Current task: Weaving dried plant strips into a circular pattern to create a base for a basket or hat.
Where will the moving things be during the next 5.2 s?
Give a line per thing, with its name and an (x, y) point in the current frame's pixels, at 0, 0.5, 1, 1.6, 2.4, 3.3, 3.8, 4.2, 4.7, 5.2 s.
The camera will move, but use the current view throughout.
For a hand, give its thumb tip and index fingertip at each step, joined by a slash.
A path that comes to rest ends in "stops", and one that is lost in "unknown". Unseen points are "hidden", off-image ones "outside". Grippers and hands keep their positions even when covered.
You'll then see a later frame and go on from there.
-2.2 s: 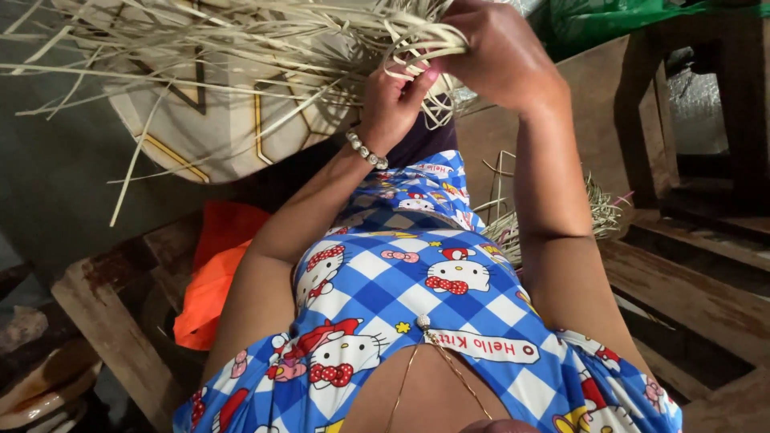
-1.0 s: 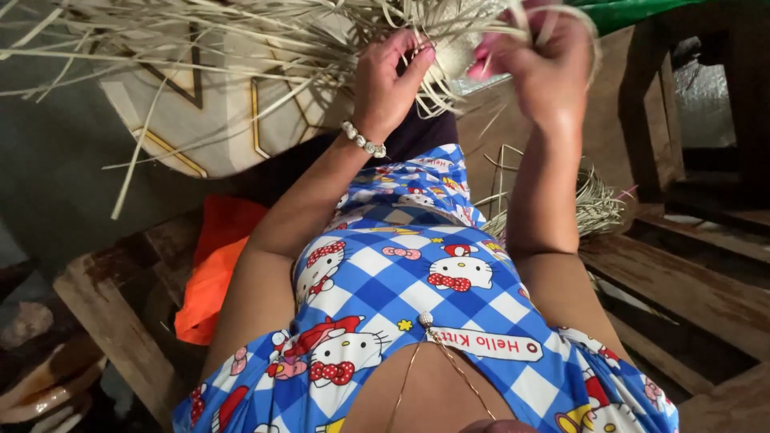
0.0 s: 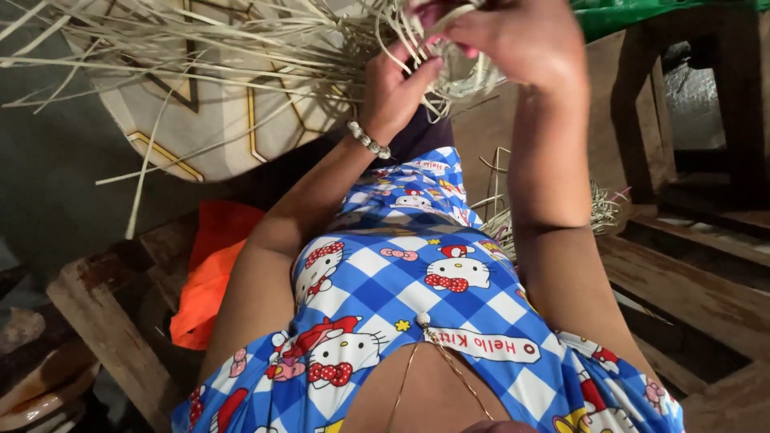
partly woven straw piece with long loose strips: (443, 60) (437, 55) (436, 57) (441, 49) (427, 50) (434, 49) (445, 17) (442, 32) (442, 53) (459, 41)
left hand: (441, 60)/(436, 48) (434, 56)/(431, 38) (440, 58)/(421, 52) (432, 32)/(419, 50) outside/(346, 15) (433, 3)/(415, 8) (432, 10)/(417, 52) (428, 16)/(425, 15) (426, 23)/(424, 26) (446, 39)/(435, 30)
right hand: (435, 24)/(435, 17) (429, 39)/(442, 46) (417, 12)/(455, 15) (500, 57)/(541, 14) (455, 110)/(459, 124) (440, 2)/(459, 5) unknown

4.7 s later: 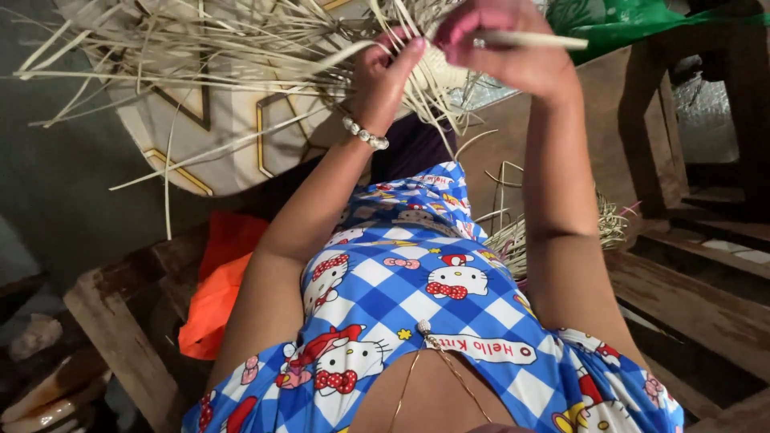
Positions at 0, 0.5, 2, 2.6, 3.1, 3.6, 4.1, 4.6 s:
partly woven straw piece with long loose strips: (436, 70) (452, 58) (423, 81) (422, 80) (409, 80) (422, 72) (421, 88) (420, 84)
left hand: (420, 42)/(419, 45) (440, 57)/(431, 49) (365, 78)/(370, 83) (419, 83)/(419, 76) outside unknown
right hand: (446, 58)/(446, 53) (457, 96)/(458, 100) (422, 62)/(426, 56) (409, 63)/(404, 61) (406, 65)/(407, 69) (437, 32)/(430, 21) (425, 63)/(420, 48) (430, 61)/(430, 55)

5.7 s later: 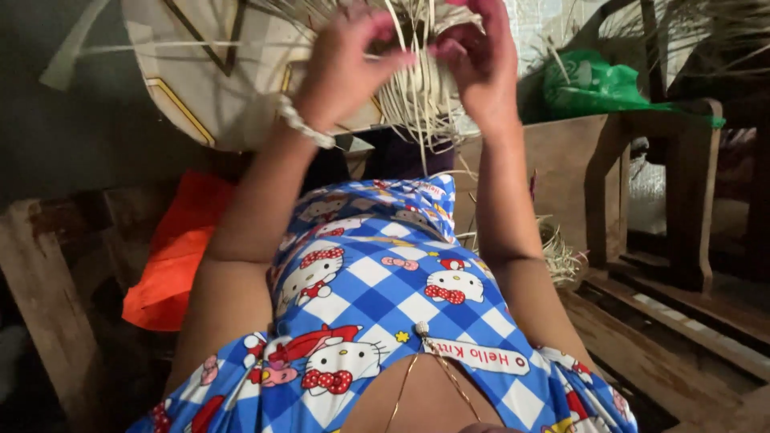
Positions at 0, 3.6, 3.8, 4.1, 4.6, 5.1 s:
partly woven straw piece with long loose strips: (421, 79) (443, 82) (446, 80) (438, 65) (434, 70) (441, 77)
left hand: (411, 52)/(398, 29) (348, 9)/(293, 16) unknown
right hand: (443, 43)/(458, 3) (456, 88)/(499, 50) (458, 89)/(502, 49) (434, 94)/(483, 45) (458, 64)/(474, 46) (445, 29)/outside

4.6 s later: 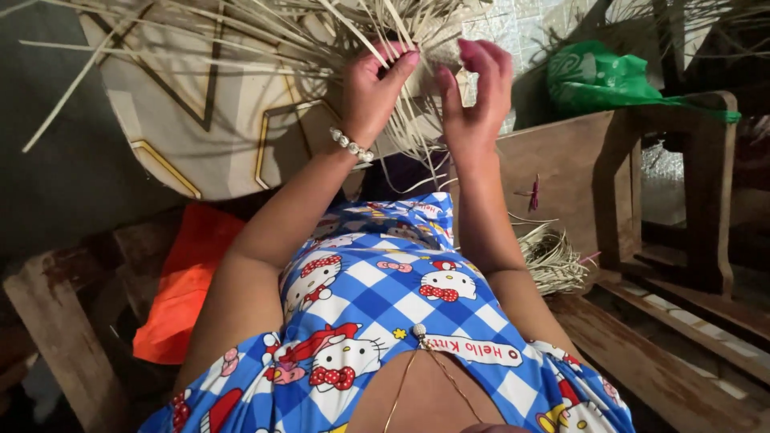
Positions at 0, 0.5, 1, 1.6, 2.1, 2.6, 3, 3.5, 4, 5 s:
partly woven straw piece with long loose strips: (423, 72) (430, 79) (434, 93) (438, 91) (449, 86) (464, 70) (463, 69) (468, 76) (471, 76) (458, 93)
left hand: (414, 55)/(413, 51) (404, 75)/(404, 67) (419, 78)/(416, 73) (421, 75)/(419, 62) (432, 80)/(437, 77) (449, 84)/(441, 88) (452, 91)/(438, 104) (452, 84)/(450, 87) (460, 76)/(453, 78) (455, 67)/(455, 71)
right hand: (443, 66)/(457, 47) (427, 33)/(425, 4) (447, 59)/(437, 21) (455, 49)/(454, 43) (487, 71)/(493, 79) (472, 86)/(453, 99) (470, 85)/(460, 97) (459, 109)/(455, 110) (467, 105)/(465, 102) (465, 88)/(459, 75)

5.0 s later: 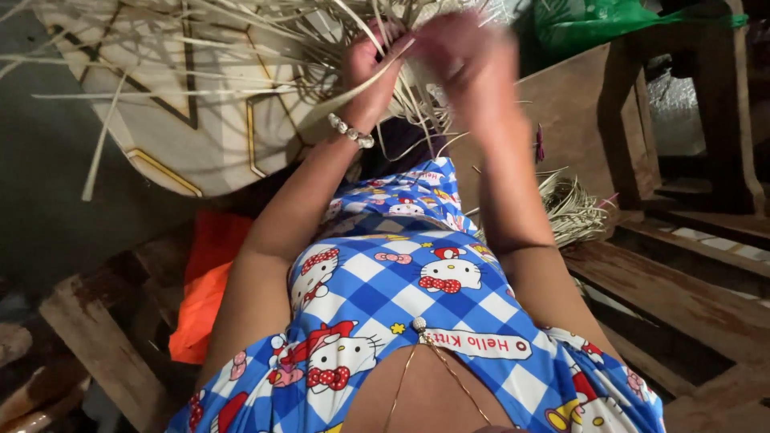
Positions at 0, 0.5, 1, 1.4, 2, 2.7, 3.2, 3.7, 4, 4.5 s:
partly woven straw piece with long loose strips: (416, 66) (438, 64) (428, 60) (405, 75) (411, 74) (388, 77) (401, 72) (401, 82) (406, 76) (419, 70)
left hand: (411, 38)/(413, 42) (427, 36)/(418, 46) (420, 38)/(410, 30) (411, 171)/(396, 173) (395, 38)/(394, 33) (335, 3)/(332, 2) (404, 5)/outside (296, 32)/(313, 17) (385, 69)/(373, 60) (386, 86)/(386, 83)
right hand: (415, 59)/(407, 46) (458, 17)/(466, 26) (444, 21)/(432, 18) (399, 44)/(406, 40) (400, 39)/(407, 39) (400, 35)/(407, 39) (405, 32)/(410, 34) (401, 58)/(405, 56) (396, 56)/(398, 58) (455, 87)/(452, 87)

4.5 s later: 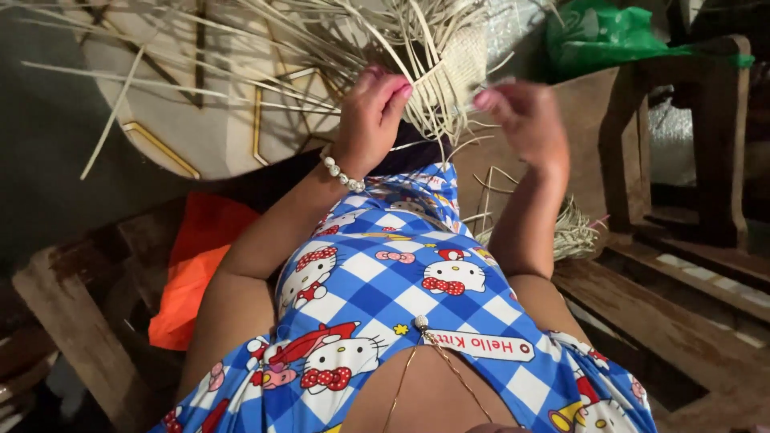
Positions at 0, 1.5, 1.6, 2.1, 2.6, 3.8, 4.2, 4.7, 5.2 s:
partly woven straw piece with long loose strips: (443, 75) (427, 66) (418, 67) (424, 62) (449, 63) (451, 65) (448, 85) (448, 71) (426, 77)
left hand: (407, 87)/(407, 83) (424, 102)/(423, 99) (422, 101)/(420, 97) (426, 102)/(424, 96) (431, 97)/(431, 88) (429, 86)/(426, 87) (439, 93)/(430, 86) (430, 80)/(422, 77) (419, 70)/(419, 62)
right hand: (477, 95)/(472, 95) (420, 90)/(418, 85) (414, 82)/(413, 83) (416, 80)/(425, 81) (432, 127)/(436, 128) (433, 115)/(431, 118) (427, 52)/(425, 68) (510, 37)/(511, 16) (422, 56)/(420, 47)

